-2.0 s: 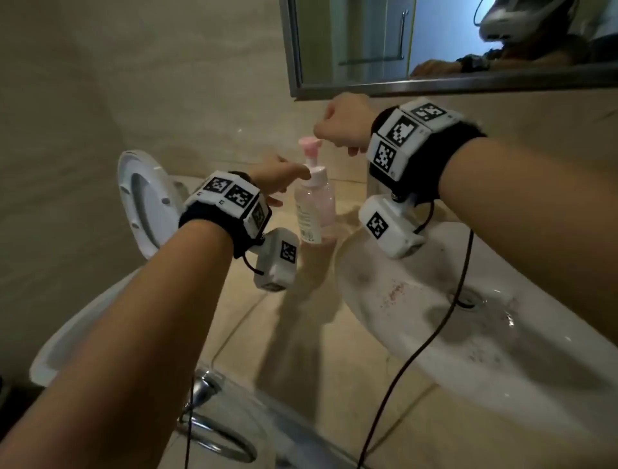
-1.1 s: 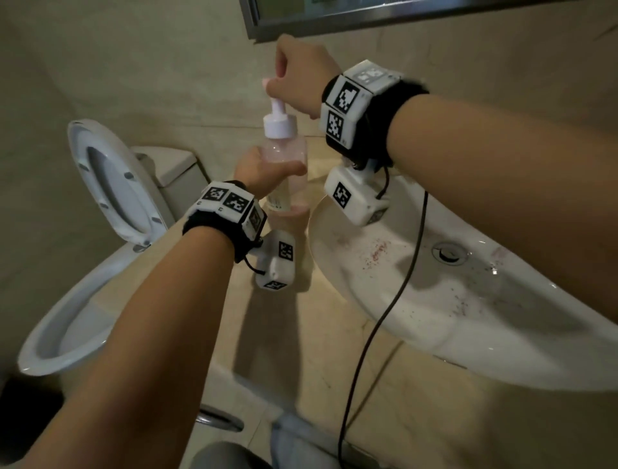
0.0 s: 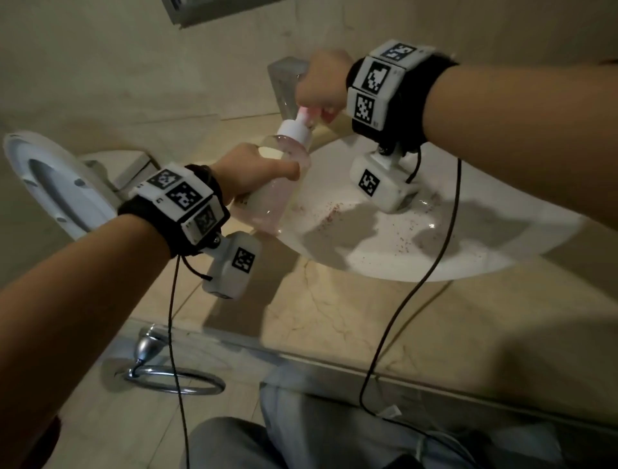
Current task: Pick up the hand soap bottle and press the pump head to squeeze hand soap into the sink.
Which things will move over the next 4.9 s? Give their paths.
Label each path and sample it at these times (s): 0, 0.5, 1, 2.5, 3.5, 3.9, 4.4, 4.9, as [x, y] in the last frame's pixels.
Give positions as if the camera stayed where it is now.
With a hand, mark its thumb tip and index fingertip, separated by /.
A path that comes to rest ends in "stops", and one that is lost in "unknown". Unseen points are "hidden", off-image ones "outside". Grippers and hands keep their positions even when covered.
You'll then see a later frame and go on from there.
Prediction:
pink hand soap pump bottle: [277, 174] [276, 174] [271, 179] [355, 142] [386, 142] [397, 167] [405, 165] [447, 136]
left hand: [298, 170]/[279, 169] [294, 168]/[279, 166] [297, 168]/[263, 156] [383, 142]/[351, 115] [408, 141]/[395, 132] [442, 169]/[409, 148] [445, 162]/[416, 147] [492, 131]/[454, 117]
right hand: [317, 115]/[321, 108] [287, 100]/[295, 104] [292, 113]/[297, 107] [391, 77]/[385, 87] [429, 72]/[432, 80] [442, 110]/[440, 114] [463, 98]/[455, 102] [493, 62]/[512, 62]

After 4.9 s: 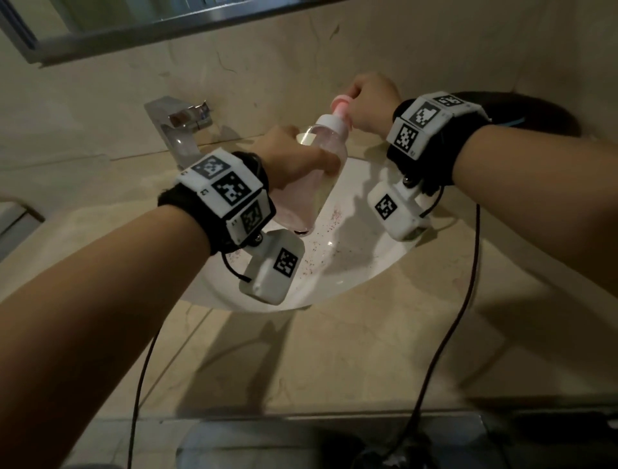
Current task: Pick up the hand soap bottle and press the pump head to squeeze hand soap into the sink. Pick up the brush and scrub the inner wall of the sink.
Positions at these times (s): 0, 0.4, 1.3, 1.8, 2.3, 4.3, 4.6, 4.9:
pink hand soap pump bottle: [313, 166] [319, 158] [305, 176] [221, 162] [92, 176] [93, 169] stops
blue scrub brush: [512, 123] [512, 123] [512, 123] [512, 123] [512, 123] [512, 123] [469, 124] [424, 126]
left hand: [340, 161]/[315, 149] [341, 152]/[320, 135] [326, 169]/[300, 146] [246, 160]/[227, 146] [117, 181]/[83, 158] [341, 171]/[359, 140] stops
right hand: [340, 102]/[349, 103] [346, 93]/[351, 94] [323, 118]/[322, 125] [225, 73]/[220, 75] [62, 94]/[46, 75] [430, 126]/[449, 118] unknown

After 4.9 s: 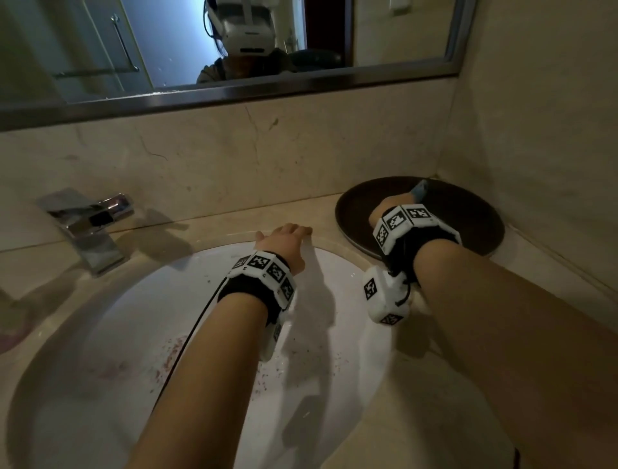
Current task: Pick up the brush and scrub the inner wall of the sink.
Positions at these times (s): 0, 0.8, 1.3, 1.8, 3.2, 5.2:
blue scrub brush: [366, 244] [230, 265] [152, 354] [204, 337] [219, 339] [238, 351]
left hand: [292, 258]/[310, 225] [86, 315]/[79, 297] [36, 381]/[41, 367] [49, 383]/[42, 354] outside/[5, 375] [20, 356]/[10, 386]

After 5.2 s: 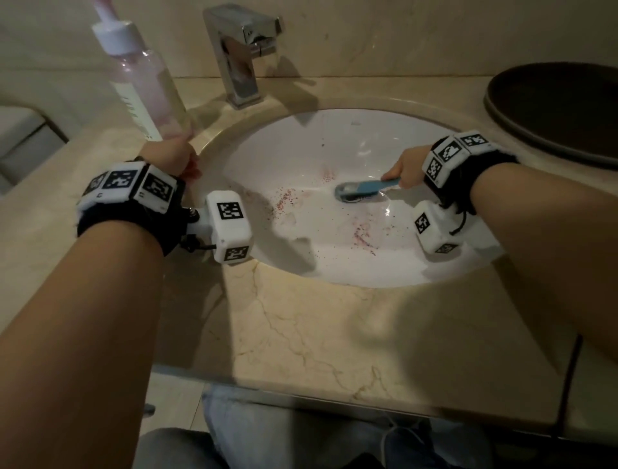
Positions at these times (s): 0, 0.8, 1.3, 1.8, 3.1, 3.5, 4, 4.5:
blue scrub brush: [370, 188] [337, 187] [360, 170] [352, 193] [343, 163] [338, 153] [326, 129] [341, 122]
left hand: [196, 146]/[195, 160] [185, 150]/[192, 157] [180, 156]/[190, 158] stops
right hand: [396, 184]/[388, 176] [359, 187]/[351, 185] [375, 182]/[378, 181] [376, 198]/[373, 195] [365, 153]/[361, 153] [351, 132]/[353, 133] [360, 116]/[344, 115] [376, 106]/[355, 103]

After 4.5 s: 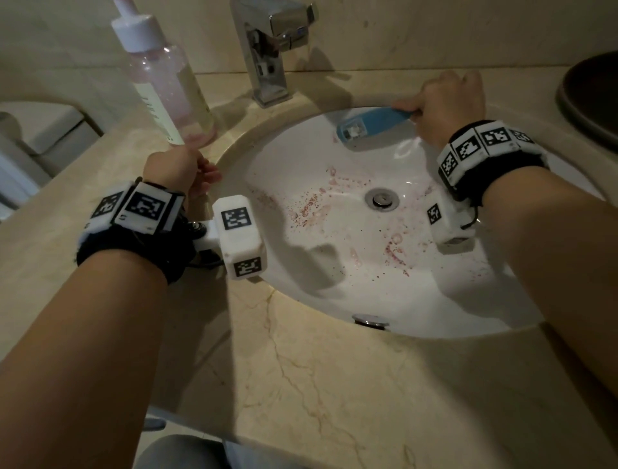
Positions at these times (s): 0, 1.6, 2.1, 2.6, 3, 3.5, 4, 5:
blue scrub brush: [376, 122] [407, 170] [328, 203] [376, 183] [322, 202] [333, 190] [334, 175] [290, 180]
right hand: [418, 103]/[393, 99] [436, 163]/[436, 162] [364, 186]/[351, 186] [403, 195]/[399, 184] [352, 198]/[339, 192] [361, 197]/[350, 184] [366, 186]/[351, 169] [324, 184]/[305, 168]

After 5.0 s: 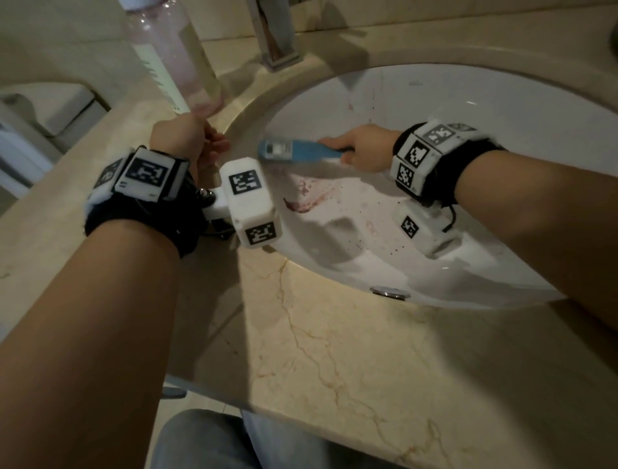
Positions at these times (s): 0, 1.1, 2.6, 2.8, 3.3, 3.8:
blue scrub brush: [303, 151] [313, 169] [328, 184] [347, 176] [334, 177] [342, 159]
right hand: [339, 154]/[319, 138] [349, 168]/[325, 156] [368, 177]/[341, 176] [385, 167]/[360, 165] [370, 173]/[347, 168] [369, 163]/[355, 151]

